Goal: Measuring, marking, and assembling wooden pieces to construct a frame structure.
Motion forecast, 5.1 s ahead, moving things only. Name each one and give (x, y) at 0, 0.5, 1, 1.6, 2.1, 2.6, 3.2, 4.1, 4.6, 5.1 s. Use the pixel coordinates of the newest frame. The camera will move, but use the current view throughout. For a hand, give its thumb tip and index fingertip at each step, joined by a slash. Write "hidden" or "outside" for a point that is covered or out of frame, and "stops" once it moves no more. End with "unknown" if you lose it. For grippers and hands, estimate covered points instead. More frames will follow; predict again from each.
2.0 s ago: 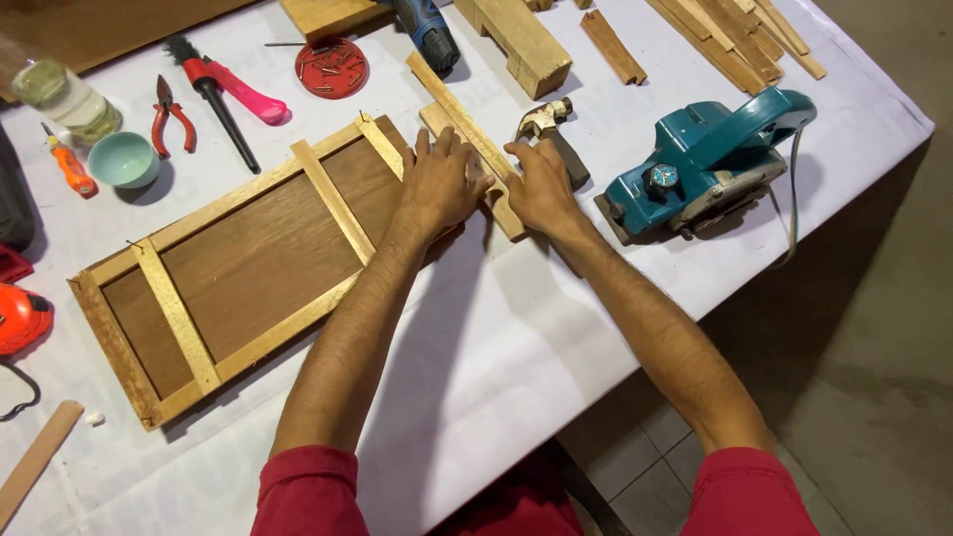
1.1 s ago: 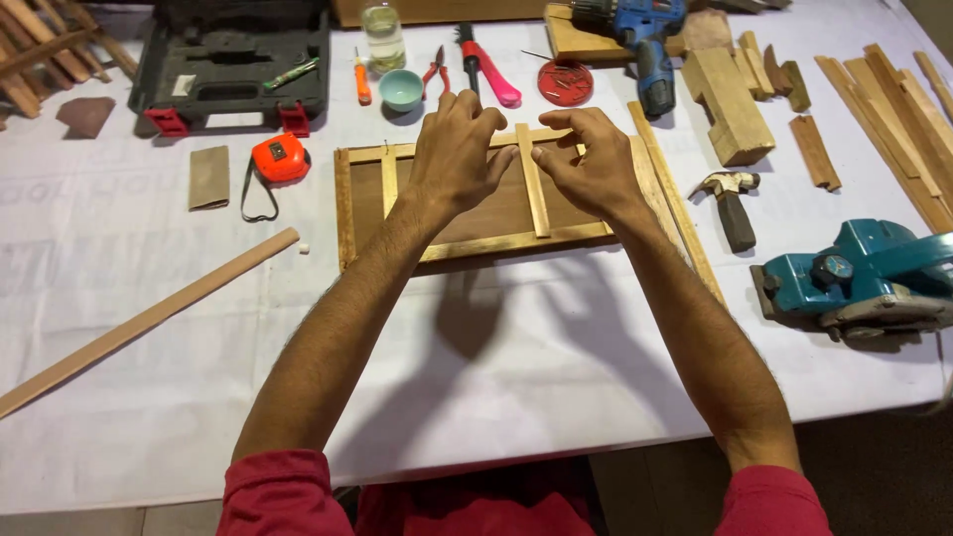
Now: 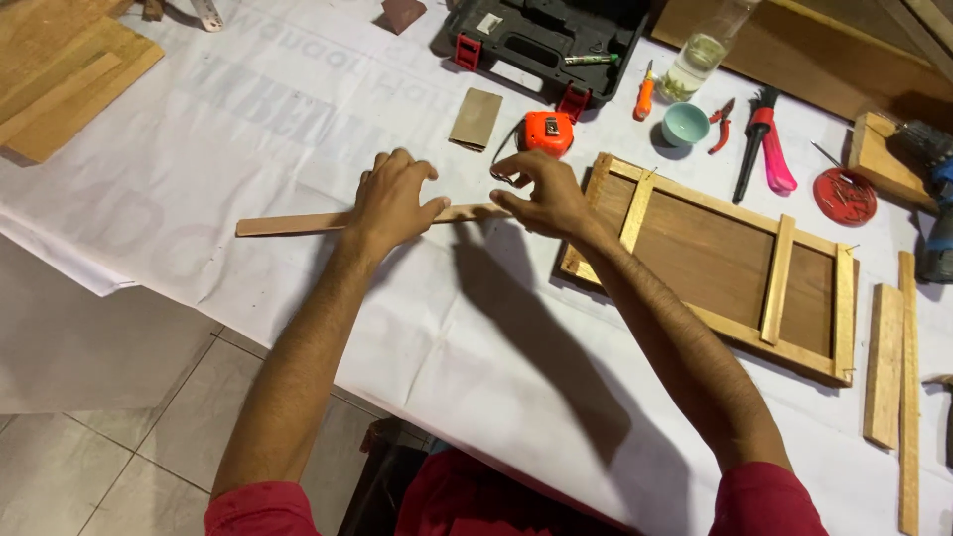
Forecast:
long flat pale wooden strip: (380, 219) (379, 224) (419, 197) (652, 207) (709, 258) (700, 266) (692, 266) (702, 275) stops
left hand: (443, 201)/(430, 177) (405, 225)/(395, 212) (433, 216)/(424, 194) (640, 225)/(641, 195) (684, 247)/(687, 227) (679, 256)/(674, 238) (662, 253)/(661, 239) (701, 346)/(715, 272) (685, 329)/(688, 262) (556, 201)/(541, 164)
right hand: (495, 195)/(494, 172) (468, 216)/(465, 202) (503, 212)/(502, 195) (777, 253)/(781, 240) (824, 299)/(831, 279) (816, 303)/(815, 287) (805, 314)/(804, 298) (694, 358)/(730, 281) (738, 357)/(780, 297) (632, 230)/(636, 198)

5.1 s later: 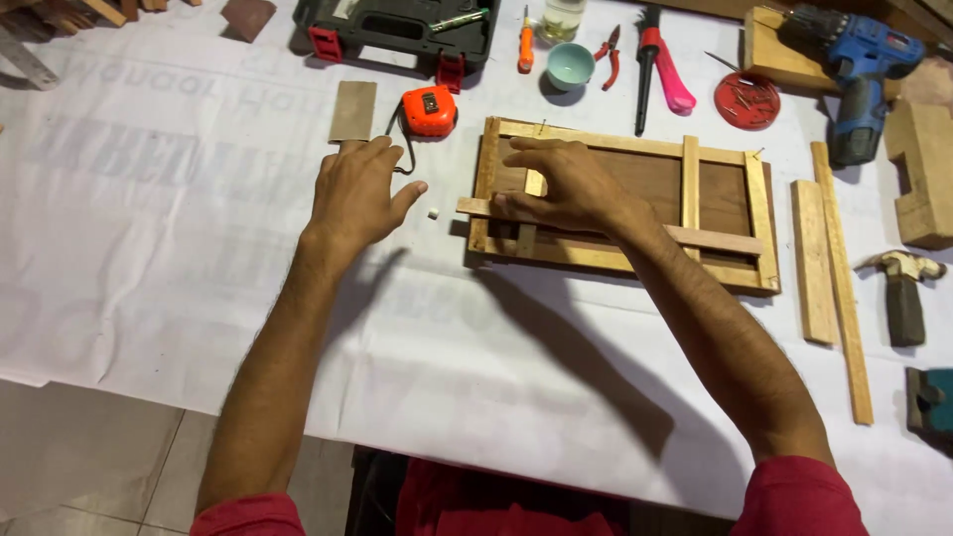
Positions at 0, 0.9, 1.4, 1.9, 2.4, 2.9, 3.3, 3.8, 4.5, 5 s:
long flat pale wooden strip: (610, 226) (610, 226) (610, 226) (610, 226) (610, 226) (610, 226) (610, 226) (588, 223) (637, 171) (611, 220)
folded grey-brown sandpaper: (353, 112) (350, 96) (421, 75) (636, 173) (822, 274) (850, 324) (830, 327) stops
left hand: (423, 190)/(399, 155) (366, 117)/(338, 96) (418, 87)/(412, 71) (592, 203)/(585, 168) (777, 270)/(777, 247) (826, 341)/(835, 305) (755, 263)/(746, 232) (572, 233)/(560, 219) (635, 148)/(634, 122) (618, 207)/(602, 196)
right hand: (504, 203)/(508, 166) (393, 136)/(389, 99) (457, 63)/(461, 29) (654, 173)/(648, 158) (826, 268)/(821, 253) (840, 295)/(859, 279) (792, 235)/(806, 224) (615, 233)/(619, 198) (632, 184)/(646, 177) (616, 223)/(630, 235)

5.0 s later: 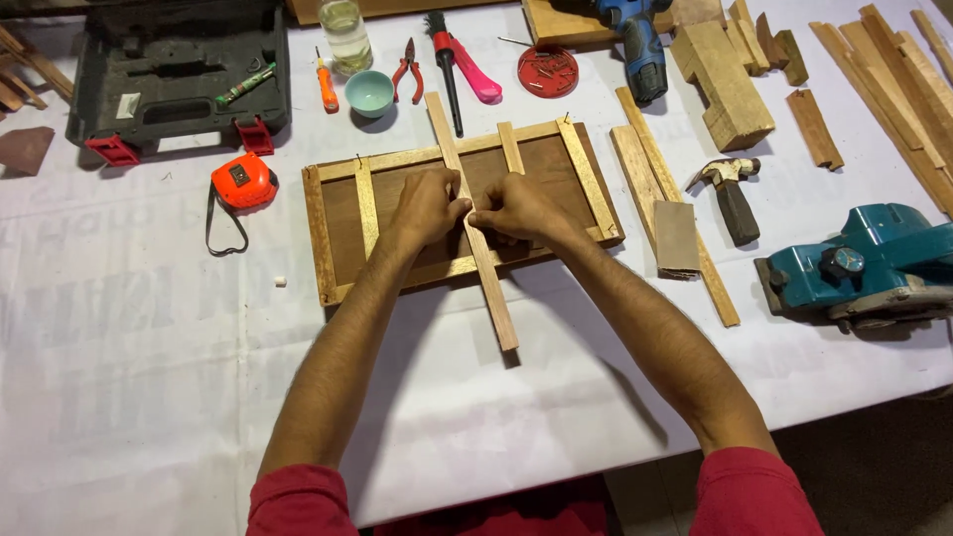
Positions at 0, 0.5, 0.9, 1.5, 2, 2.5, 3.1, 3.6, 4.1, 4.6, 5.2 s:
folded grey-brown sandpaper: (676, 238) (676, 238) (676, 238) (687, 221) (512, 164) (459, 224) (447, 173) (451, 181) (471, 246) (453, 185) (453, 172)
left hand: (470, 202)/(452, 197) (479, 196)/(467, 180) (628, 208)/(624, 182) (669, 237)/(697, 178) (477, 165)/(487, 163) (450, 244)/(450, 210) (443, 197)/(438, 161) (434, 199)/(441, 162) (446, 256)/(461, 227) (431, 204)/(443, 176) (426, 191)/(444, 162)
right hand: (469, 219)/(486, 225) (486, 210)/(502, 210) (653, 210)/(666, 210) (688, 247)/(695, 235) (518, 170)/(502, 147) (486, 237)/(457, 205) (476, 191)/(445, 156) (480, 195)/(449, 165) (504, 255)/(468, 230) (496, 218)/(453, 173) (498, 205)/(451, 164)

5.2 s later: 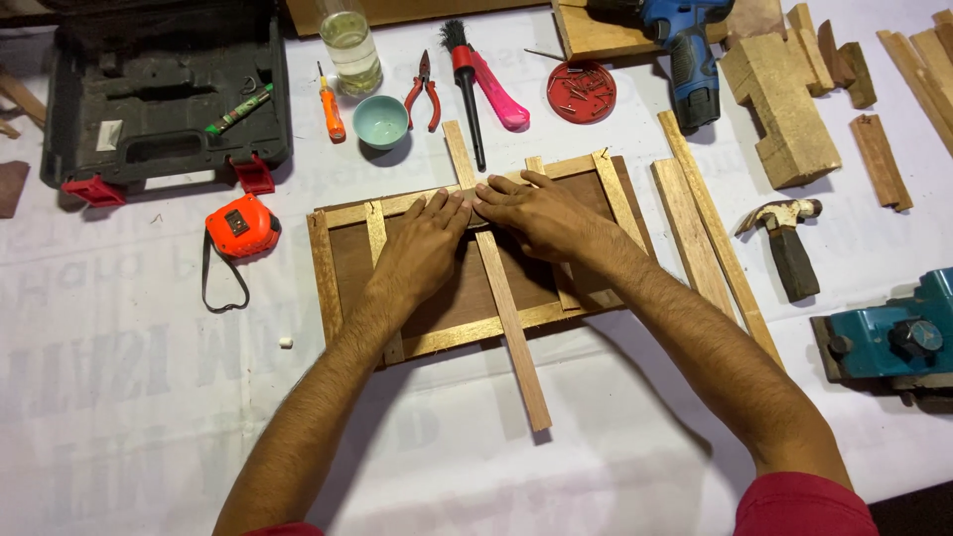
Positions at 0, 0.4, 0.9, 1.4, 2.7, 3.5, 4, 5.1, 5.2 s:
folded grey-brown sandpaper: (476, 214) (488, 275) (494, 285) (475, 207) (537, 274) (376, 293) (125, 261) (108, 242) (108, 242)
left hand: (444, 234)/(465, 200) (465, 296)/(477, 254) (473, 303)/(481, 266) (451, 223)/(463, 192) (504, 260)/(504, 249) (372, 310)/(360, 283) (109, 253)/(90, 258) (134, 248)/(119, 234) (119, 238)/(103, 227)
right hand: (527, 250)/(474, 204) (522, 306)/(486, 262) (527, 319)/(493, 271) (501, 218)/(473, 189) (594, 251)/(570, 212) (445, 263)/(436, 256) (180, 281)/(175, 253) (164, 254)/(179, 239) (168, 240)/(182, 230)

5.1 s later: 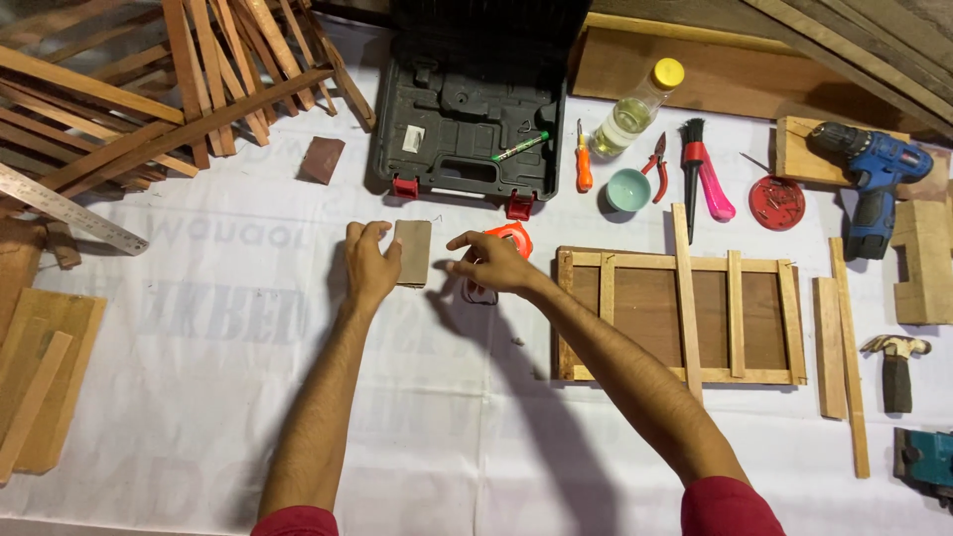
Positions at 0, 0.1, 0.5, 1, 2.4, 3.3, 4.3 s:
blue cordless drill: (876, 167) (876, 167) (876, 167) (876, 167) (876, 167) (876, 167) (844, 146)
green marker pen: (520, 146) (520, 146) (520, 146) (520, 146) (470, 142) (446, 134) (446, 134)
left hand: (398, 241)/(389, 226) (400, 236)/(390, 222) (416, 216)/(409, 204) (450, 161)/(443, 151) (448, 124)/(446, 106) (775, 174)/(788, 146) (845, 150)/(881, 111)
right hand: (451, 268)/(451, 251) (469, 263)/(467, 248) (509, 248)/(505, 232) (520, 181)/(524, 173) (484, 135)/(488, 125) (834, 290)/(846, 258) (879, 185)/(884, 171)

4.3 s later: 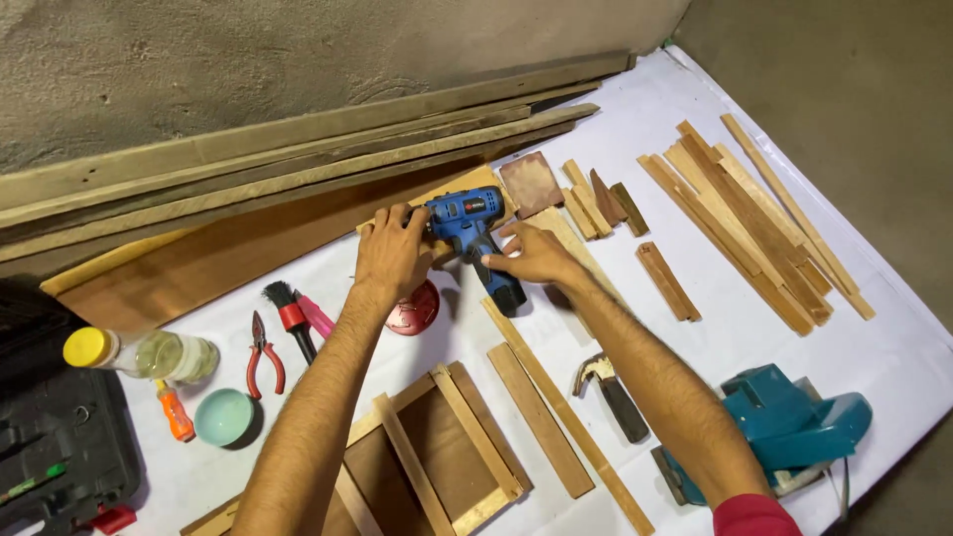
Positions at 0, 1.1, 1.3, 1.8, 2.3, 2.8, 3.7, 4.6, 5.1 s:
blue cordless drill: (468, 220) (450, 480) outside outside outside outside (2, 407) outside outside
left hand: (427, 257)/(424, 211) outside outside outside outside outside outside outside outside
right hand: (487, 263)/(503, 232) outside/(375, 490) outside outside outside outside outside/(49, 429) outside/(14, 512) outside

